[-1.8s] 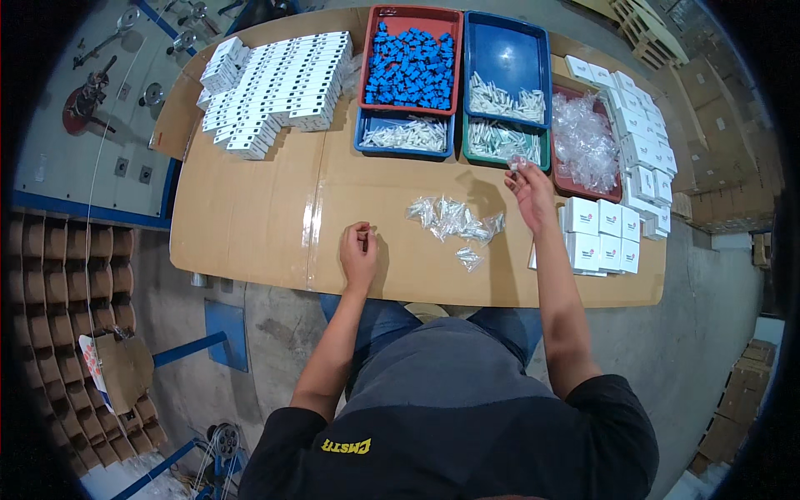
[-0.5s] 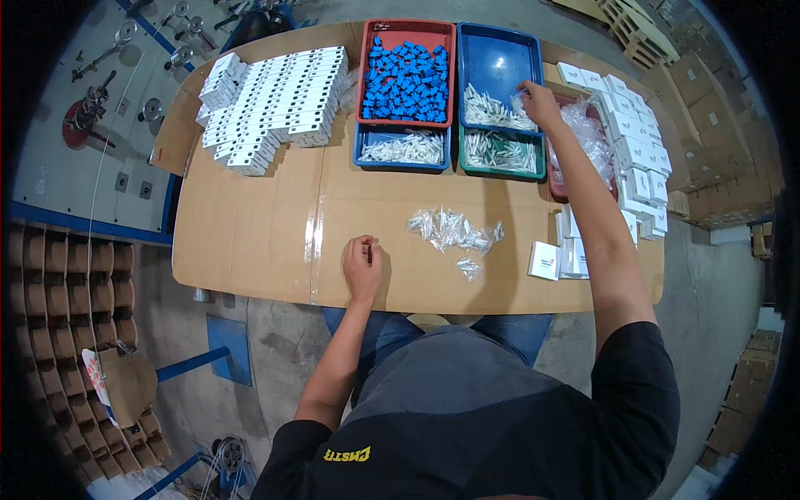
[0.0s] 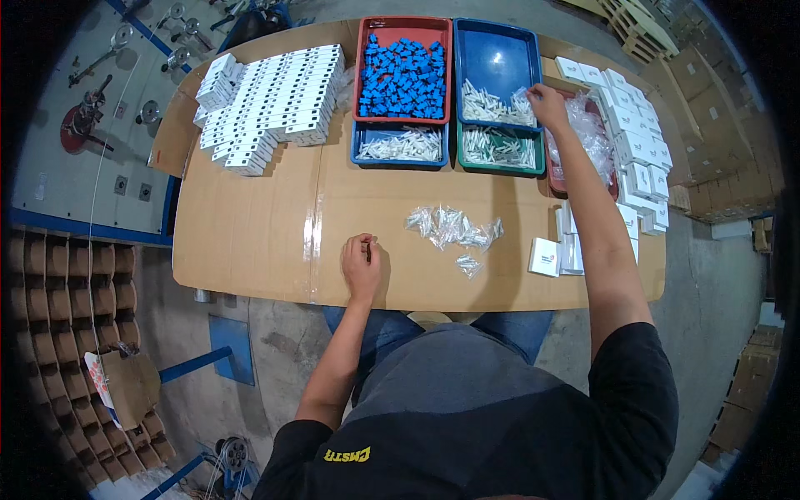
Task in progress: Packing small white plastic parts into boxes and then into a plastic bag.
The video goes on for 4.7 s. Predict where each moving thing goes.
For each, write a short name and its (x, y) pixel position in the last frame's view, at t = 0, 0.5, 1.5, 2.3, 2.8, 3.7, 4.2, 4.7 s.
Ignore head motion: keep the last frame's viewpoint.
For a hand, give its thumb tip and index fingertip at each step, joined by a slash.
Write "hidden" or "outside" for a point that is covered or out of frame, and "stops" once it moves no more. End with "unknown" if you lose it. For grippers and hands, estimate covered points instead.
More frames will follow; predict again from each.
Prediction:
small clear bag of white parts: (491, 230) (491, 230) (465, 251) (461, 249) (445, 245) (443, 230) (504, 147) (528, 127)
left hand: (372, 242)/(370, 239) (373, 243)/(370, 237) (454, 248)/(455, 245) (450, 244)/(450, 242) (438, 249)/(437, 244) (429, 230)/(429, 227) (409, 251)/(409, 242) (409, 249)/(411, 241)
right hand: (528, 96)/(532, 93) (538, 173)/(535, 163) (470, 243)/(464, 239) (468, 238)/(467, 230) (456, 237)/(454, 234) (455, 228)/(449, 222) (510, 139)/(511, 136) (539, 127)/(540, 127)

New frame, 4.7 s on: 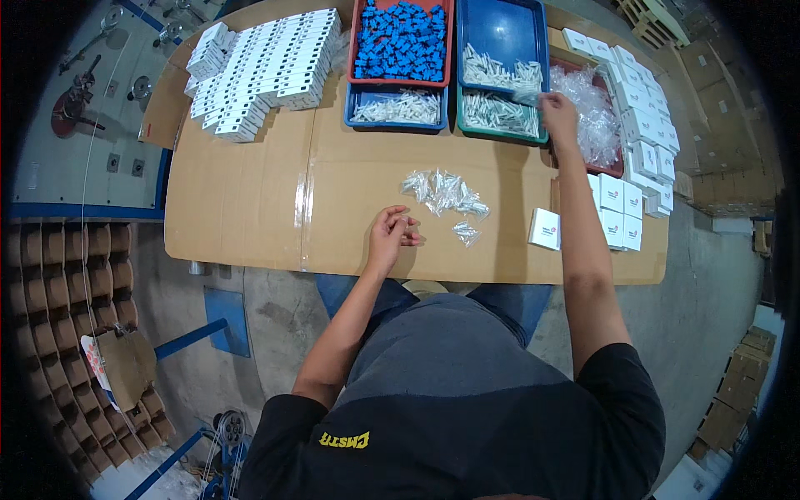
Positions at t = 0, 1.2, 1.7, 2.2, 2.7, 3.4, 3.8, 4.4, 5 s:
small clear bag of white parts: hidden (463, 191) (512, 143) (513, 77) (552, 78) hidden hidden hidden hidden
left hand: (403, 217)/(405, 209) (410, 217)/(410, 211) (410, 218)/(410, 212) (409, 219)/(408, 211) (411, 217)/(412, 211) (409, 217)/(411, 211) (439, 211)/(438, 200) (435, 203)/(439, 200) (433, 206)/(436, 203)
right hand: (541, 97)/(541, 97) (467, 182)/(466, 172) (520, 129)/(523, 131) (505, 65)/(506, 66) (559, 64)/(565, 73) (450, 188)/(442, 179) (463, 185)/(456, 179) (453, 194)/(451, 189) (452, 207)/(450, 201)

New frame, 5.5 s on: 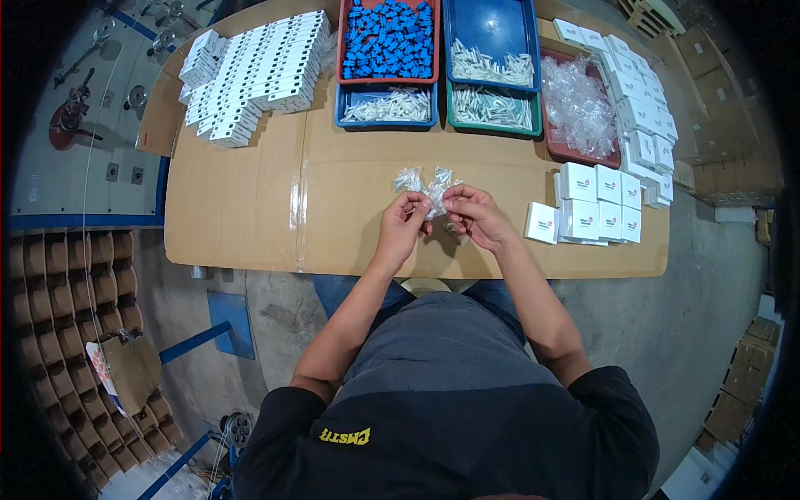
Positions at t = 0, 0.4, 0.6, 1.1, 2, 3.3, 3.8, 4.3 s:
small clear bag of white parts: (436, 203) (435, 200) (433, 201) (426, 201) (484, 139) (589, 111) hidden hidden
left hand: (427, 202)/(430, 202) (428, 205)/(430, 200) (423, 204)/(428, 199) (413, 205)/(415, 202) (410, 197)/(412, 190) (406, 215)/(403, 208) (410, 195)/(399, 179) (401, 183)/(398, 177)
right hand: (449, 202)/(447, 197) (445, 200)/(445, 195) (445, 201)/(442, 196) (498, 102)/(494, 99) (494, 144)/(491, 141) (579, 111)/(580, 110) (441, 187)/(438, 181) (438, 188)/(435, 181)

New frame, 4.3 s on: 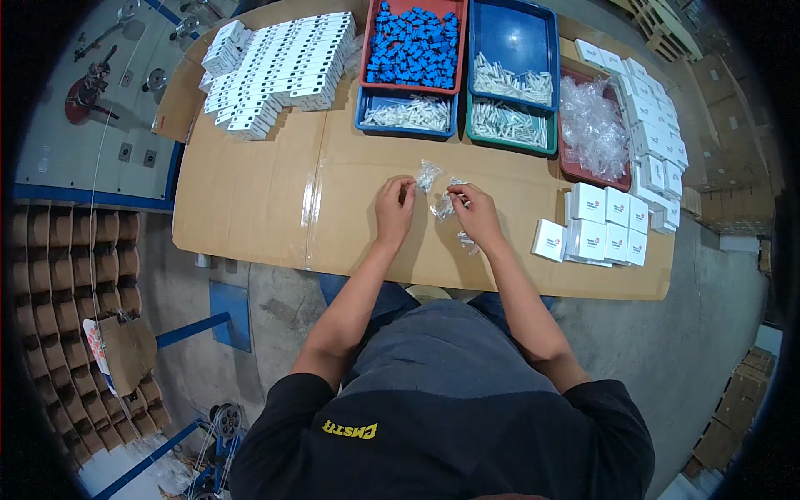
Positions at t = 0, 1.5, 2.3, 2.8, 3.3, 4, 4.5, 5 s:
small clear bag of white parts: hidden (439, 223) (443, 223) (418, 224) (455, 211) (542, 76) (522, 109) (590, 137)
left hand: (416, 189)/(413, 184) (439, 220)/(442, 218) (441, 225)/(442, 225) (417, 219)/(421, 218) (443, 207)/(448, 206) (405, 220)/(407, 213) (401, 219)/(408, 212) (412, 221)/(416, 215)
right hand: (452, 198)/(450, 191) (445, 206)/(441, 208) (454, 214)/(452, 213) (443, 136)/(441, 127) (466, 210)/(460, 208) (556, 74)/(553, 77) (530, 105)/(530, 105) (582, 134)/(584, 133)

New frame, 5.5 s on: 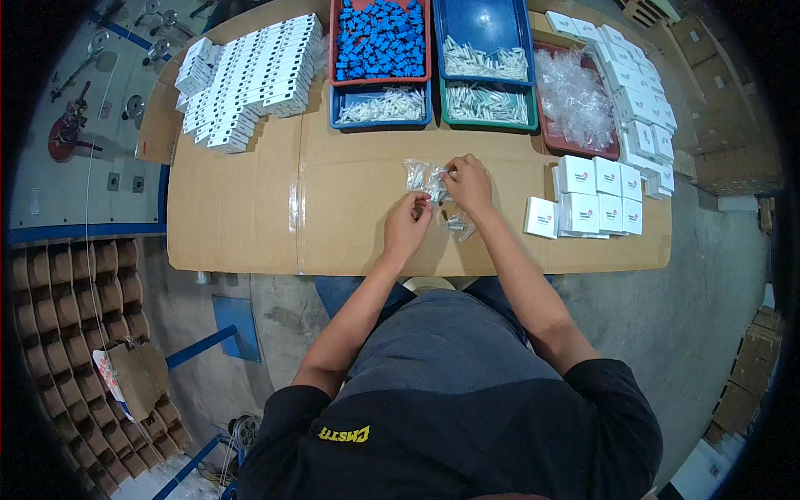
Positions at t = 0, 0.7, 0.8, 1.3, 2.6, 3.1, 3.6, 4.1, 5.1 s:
small clear bag of white parts: (438, 180) (437, 214) (437, 217) (436, 217) (431, 216) (428, 218) (433, 217) (406, 207) (442, 171)
left hand: (428, 206)/(426, 198) (431, 210)/(433, 206) (432, 213)/(434, 209) (430, 214)/(425, 211) (422, 210)/(424, 210) (418, 209)/(418, 207) (424, 216)/(430, 214) (398, 212)/(406, 210) (432, 185)/(446, 186)
right hand: (446, 171)/(454, 167) (444, 210)/(438, 195) (441, 212)/(434, 204) (439, 211)/(433, 211) (435, 212)/(442, 209) (444, 221)/(433, 216) (443, 221)/(436, 213) (438, 171)/(441, 170) (462, 177)/(457, 174)

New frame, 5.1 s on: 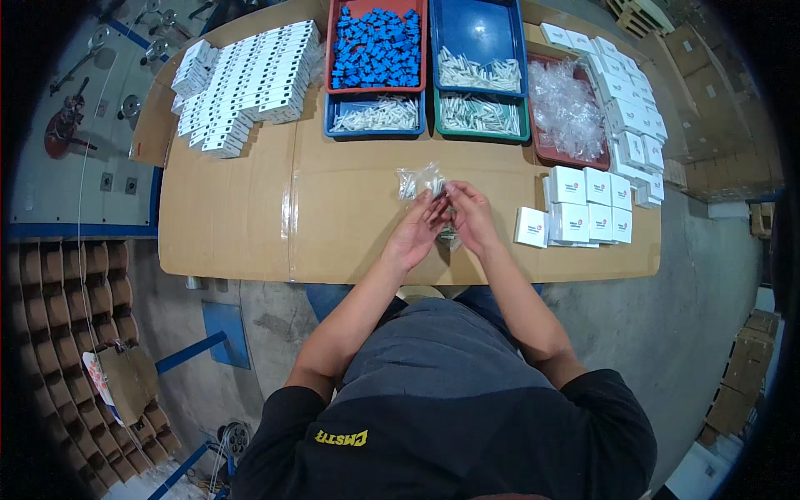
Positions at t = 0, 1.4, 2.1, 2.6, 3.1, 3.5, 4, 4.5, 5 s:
small clear bag of white parts: (408, 184) (408, 185) (419, 211) (425, 208) (422, 211) (405, 210) (430, 187) (464, 132) (477, 104)
left hand: (424, 194)/(437, 195) (402, 186)/(391, 184) (418, 204)/(417, 207) (411, 206)/(415, 205) (409, 211)/(415, 211) (393, 210)/(397, 208) (417, 194)/(428, 193) (409, 201)/(415, 199) (396, 223)/(397, 220)
right hand: (454, 186)/(449, 184) (455, 170)/(454, 163) (428, 208)/(427, 206) (439, 207)/(435, 204) (434, 213)/(430, 209) (475, 134)/(472, 135) (435, 206)/(433, 194) (479, 137)/(477, 133) (483, 98)/(484, 94)

